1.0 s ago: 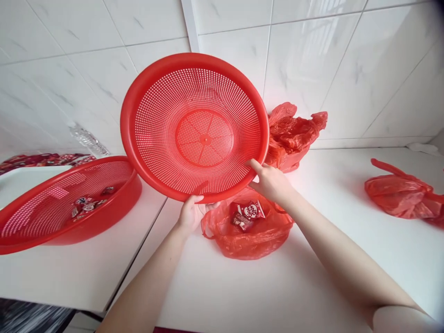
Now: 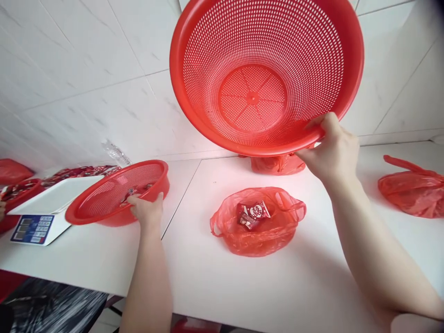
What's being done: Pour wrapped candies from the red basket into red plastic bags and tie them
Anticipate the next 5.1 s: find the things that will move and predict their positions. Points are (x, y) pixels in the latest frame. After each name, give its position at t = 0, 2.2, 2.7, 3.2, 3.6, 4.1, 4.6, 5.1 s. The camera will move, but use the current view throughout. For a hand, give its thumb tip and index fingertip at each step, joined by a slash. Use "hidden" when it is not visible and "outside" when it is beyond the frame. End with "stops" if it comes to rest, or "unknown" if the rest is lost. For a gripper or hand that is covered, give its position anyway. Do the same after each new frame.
red perforated plastic basket: (264, 74) (106, 213) stops
red perforated plastic basket: (119, 193) (203, 160) stops
red plastic bag: (257, 222) (257, 222) (249, 223) (261, 205) (252, 215) (249, 223) (247, 217) (235, 206)
left hand: (164, 194)/(142, 192) (218, 202)/(219, 193) (220, 233)/(207, 235) (185, 153)/(190, 132) (240, 164)/(249, 166) (257, 173)/(255, 192) (240, 161)/(258, 182) (228, 155)/(246, 152)
right hand: (293, 142)/(305, 130) (158, 235)/(152, 210) (284, 205)/(281, 201) (326, 114)/(315, 98) (268, 153)/(263, 141) (249, 193)/(241, 182) (258, 168)/(257, 165) (262, 173)/(269, 170)

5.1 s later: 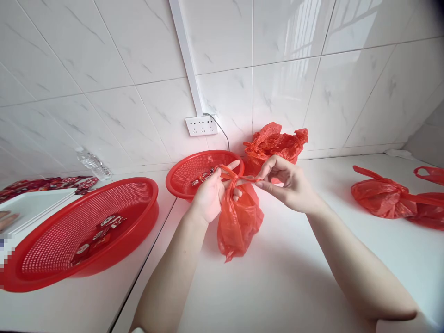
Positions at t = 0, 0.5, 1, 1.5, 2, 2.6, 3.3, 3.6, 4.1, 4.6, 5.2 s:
red plastic bag: (239, 218) (242, 213) (247, 232) (262, 201) (267, 198) (265, 207) (375, 192) stops
bundle of crumpled red plastic bags: (275, 148) (275, 148) (275, 148) (275, 148) (275, 148) (275, 148) (275, 148) (275, 148) (275, 148) (274, 154) (281, 158)
left hand: (224, 167)/(240, 164) (251, 200)/(248, 184) (247, 196)/(243, 201) (203, 176)/(203, 197) (217, 185)/(214, 200) (221, 181)/(223, 185) (228, 184)/(226, 188) (229, 187)/(228, 191) (229, 188)/(228, 194) (230, 189)/(228, 195) (260, 200)/(267, 189)
right hand: (258, 184)/(264, 181) (253, 183)/(250, 179) (257, 172)/(254, 165) (307, 135)/(288, 144) (298, 148)/(299, 158) (260, 199)/(255, 187) (379, 164)/(368, 160) (296, 161)/(289, 163) (285, 163)/(280, 168) (271, 169)/(270, 159) (267, 188)/(264, 180)

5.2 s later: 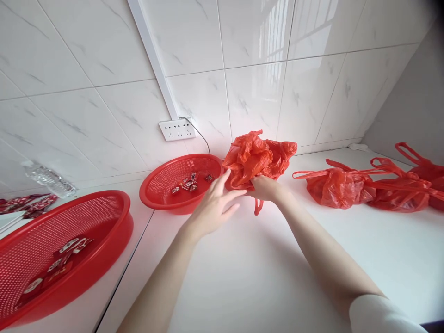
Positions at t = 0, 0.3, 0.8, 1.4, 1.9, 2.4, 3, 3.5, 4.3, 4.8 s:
red plastic bag: (258, 192) (248, 198) (225, 180) (223, 185) (235, 194) (236, 195) (226, 210) (229, 244) (229, 241) (235, 216)
left hand: (237, 204)/(244, 192) (243, 201)/(242, 183) (210, 189)/(218, 174) (220, 192)/(209, 198) (212, 221)/(202, 222) (211, 220)/(209, 222) (222, 213)/(219, 210) unknown
right hand: (246, 191)/(244, 182) (242, 196)/(240, 185) (226, 195)/(225, 165) (233, 177)/(233, 180) (266, 173)/(256, 170) (258, 186)/(248, 183) (231, 201)/(233, 208) (246, 193)/(259, 197) (255, 209)/(258, 209) (260, 216)/(248, 198)

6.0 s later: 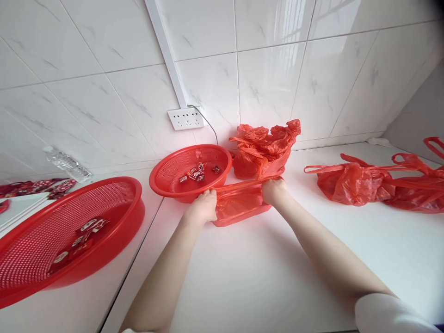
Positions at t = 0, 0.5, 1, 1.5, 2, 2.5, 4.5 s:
red perforated plastic basket: (190, 172) (190, 172) (190, 172) (190, 172) (190, 172) (190, 172) (187, 156)
red plastic bag: (241, 202) (239, 210) (236, 209) (232, 216) (228, 224) (227, 223) (230, 223)
left hand: (209, 220)/(217, 201) (225, 215)/(221, 204) (213, 224)/(225, 197) (202, 195)/(210, 201) (214, 215)/(204, 202) (187, 197)/(196, 196) (200, 210)/(205, 203)
right hand: (265, 200)/(260, 195) (245, 201)/(242, 201) (252, 216)/(235, 199) unknown

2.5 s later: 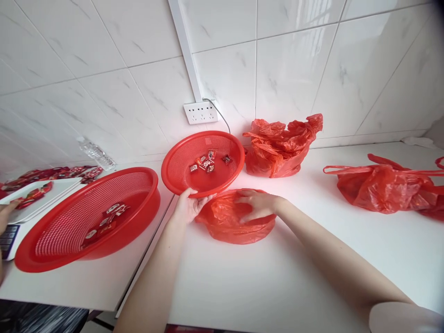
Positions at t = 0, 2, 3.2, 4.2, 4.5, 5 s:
red perforated plastic basket: (203, 165) (202, 149) (198, 150) (203, 143) (197, 147) (223, 142)
red and white wrapped candy: hidden (223, 186) (244, 213) (242, 218) stops
red and white wrapped candy: hidden (212, 182) (212, 182) (234, 196) (245, 206) (245, 206)
left hand: (199, 189)/(208, 188) (211, 202)/(217, 196) (212, 201)/(216, 196) (214, 202)/(220, 197) (211, 200)/(214, 195) (223, 208)/(229, 196)

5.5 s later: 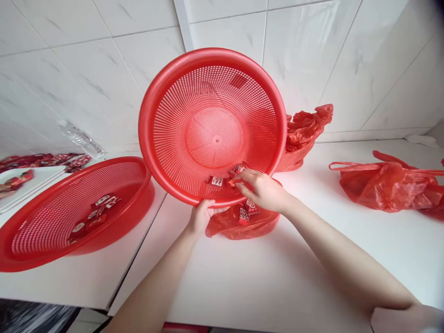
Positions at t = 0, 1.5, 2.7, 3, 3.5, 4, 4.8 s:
red perforated plastic basket: (212, 129) (220, 125) (235, 135) (219, 129) (180, 127) (226, 129) (227, 140)
red and white wrapped candy: (216, 181) (236, 189) (255, 209) (258, 212) stops
red and white wrapped candy: hidden hidden (232, 194) (237, 193) (231, 220) stops
red and white wrapped candy: (239, 170) (239, 170) (239, 170) (239, 170) (239, 170) (233, 184) (239, 177)
left hand: (216, 199)/(222, 193) (217, 201)/(224, 193) (224, 205)/(231, 195) (216, 199)/(221, 194) (201, 192)/(205, 188) (219, 203)/(227, 193) (219, 202)/(226, 196)
right hand: (238, 187)/(234, 186) (244, 195)/(230, 192) (232, 212)/(226, 193) (236, 196)/(231, 197) (243, 183)/(241, 184) (235, 198)/(231, 179) (240, 181)/(236, 180)

